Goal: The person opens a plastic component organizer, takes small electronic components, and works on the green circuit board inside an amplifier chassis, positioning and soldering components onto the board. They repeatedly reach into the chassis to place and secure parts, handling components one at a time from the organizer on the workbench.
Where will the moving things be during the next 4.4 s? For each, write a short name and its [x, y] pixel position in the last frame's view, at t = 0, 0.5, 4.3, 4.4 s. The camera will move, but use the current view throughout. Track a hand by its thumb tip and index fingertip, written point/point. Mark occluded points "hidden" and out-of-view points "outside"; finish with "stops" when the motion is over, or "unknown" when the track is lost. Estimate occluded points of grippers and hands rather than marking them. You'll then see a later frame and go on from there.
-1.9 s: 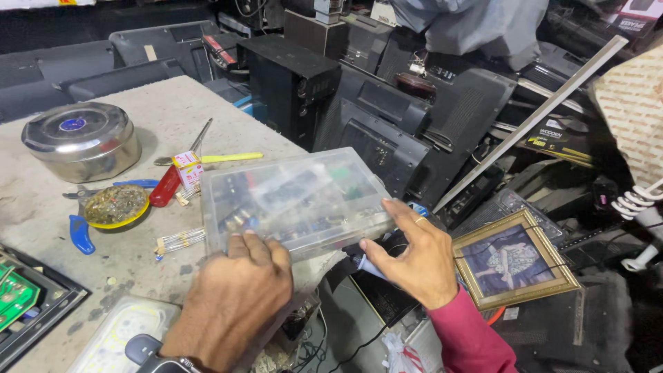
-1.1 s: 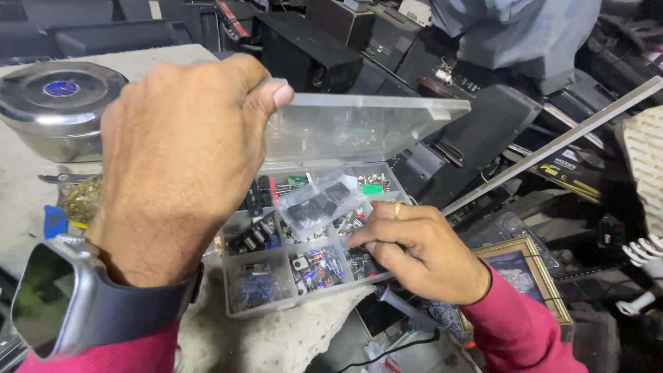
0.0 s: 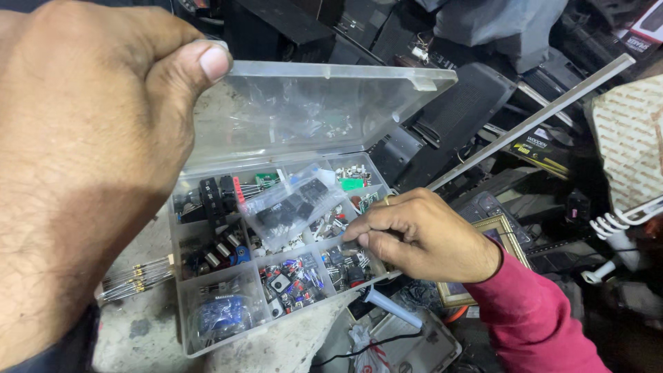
left hand: [213, 60]/[206, 66] [241, 211]/[220, 201] unknown
right hand: [370, 240]/[351, 235] [484, 213]/[461, 179] outside outside

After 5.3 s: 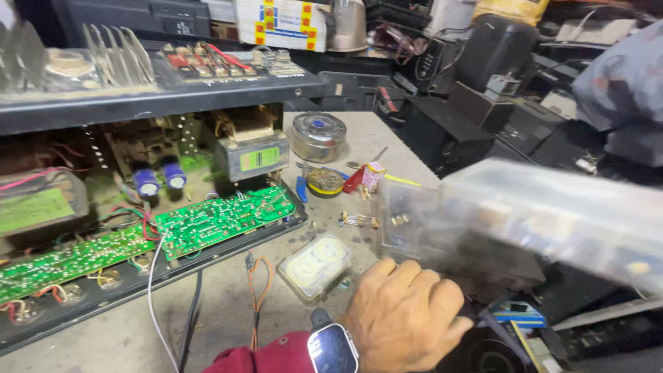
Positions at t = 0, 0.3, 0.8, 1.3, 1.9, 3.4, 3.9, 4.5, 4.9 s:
clear plastic organizer with orange and blue parts: [559, 218] [483, 250] [458, 221] [457, 218] [475, 213] [479, 236] [470, 229] [461, 227] [458, 226]
left hand: [445, 334]/[432, 299] [425, 284]/[407, 226] [414, 257]/[411, 217] [421, 254]/[426, 221] [471, 173]/[434, 164] [457, 193]/[433, 190] [468, 187]/[433, 191] stops
right hand: [581, 302]/[620, 277] [542, 297]/[567, 273] [492, 276]/[509, 255] [519, 279]/[513, 239] [479, 254]/[460, 250] [442, 260]/[434, 258] [448, 258]/[440, 259] [478, 246]/[475, 237] [481, 247]/[478, 240]

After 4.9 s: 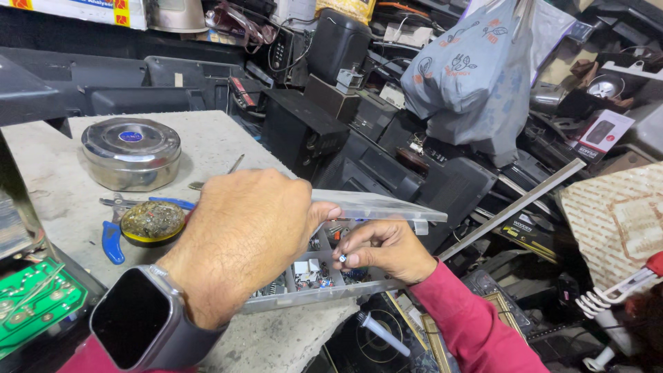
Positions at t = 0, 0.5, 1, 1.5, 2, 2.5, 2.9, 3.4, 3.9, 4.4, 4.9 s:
clear plastic organizer with orange and blue parts: [326, 254] [328, 253] [328, 241] [310, 210] [301, 205] [303, 208] [303, 208] [310, 199] [307, 213] [300, 215] [335, 205]
tiny blue and white trimmer: [342, 258] [340, 292] [411, 241] [387, 197] [339, 241] [256, 319] [251, 319] [244, 320] [236, 322] [236, 322] [160, 347]
left hand: [332, 214]/[288, 221] [332, 212]/[287, 218] [292, 319]/[289, 230] [291, 282]/[290, 216] [296, 275]/[276, 207] outside/[242, 340] [257, 318]/[258, 298] [308, 248]/[306, 239] [284, 141]/[299, 121] [278, 141]/[296, 116] [298, 202]/[300, 198]
right hand: [351, 261]/[347, 253] [362, 293]/[354, 289] [416, 248]/[420, 243] [388, 196]/[392, 191] [395, 180]/[391, 184] [274, 318]/[269, 305] [257, 330]/[252, 315] [344, 304]/[346, 298] [258, 190]/[263, 184] [242, 177]/[243, 161] [320, 269]/[315, 264]

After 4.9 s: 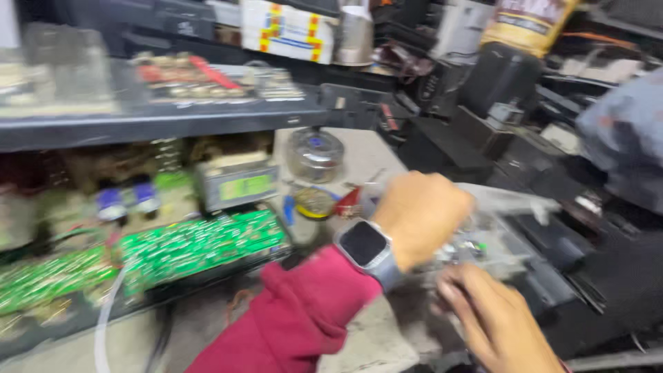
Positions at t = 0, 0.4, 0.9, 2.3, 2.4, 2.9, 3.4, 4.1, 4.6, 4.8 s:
clear plastic organizer with orange and blue parts: [471, 238] [445, 215] stops
tiny blue and white trimmer: [313, 300] [269, 295] [211, 288] hidden hidden hidden hidden hidden hidden hidden
small blue electronic component: hidden [422, 321] [210, 285] hidden hidden hidden hidden hidden hidden hidden
left hand: [442, 223]/[444, 219] [394, 343]/[391, 329] [178, 317]/[181, 292] [65, 300]/[46, 289] [66, 303]/[45, 291] [67, 308]/[44, 294] [72, 309]/[49, 295] [73, 309]/[46, 297] stops
right hand: [450, 291]/[446, 284] [412, 317]/[418, 303] [215, 294]/[211, 276] [185, 252]/[183, 243] [185, 252]/[183, 242] [183, 254]/[180, 244] [185, 253]/[182, 244] [185, 253]/[185, 244] [178, 259]/[179, 250] [176, 265]/[179, 258]

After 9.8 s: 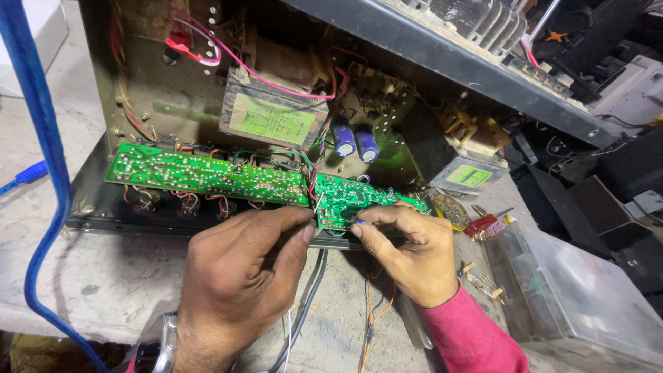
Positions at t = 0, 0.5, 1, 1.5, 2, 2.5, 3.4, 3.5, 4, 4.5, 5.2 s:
left hand: [309, 230]/[304, 214] [307, 229]/[302, 215] [318, 234]/[316, 189] [362, 297]/[351, 169] [358, 291]/[351, 167] [357, 289]/[353, 167] [351, 286]/[352, 168] [351, 286]/[352, 167] [350, 286]/[350, 170] [347, 281]/[350, 169] [348, 281]/[350, 170]

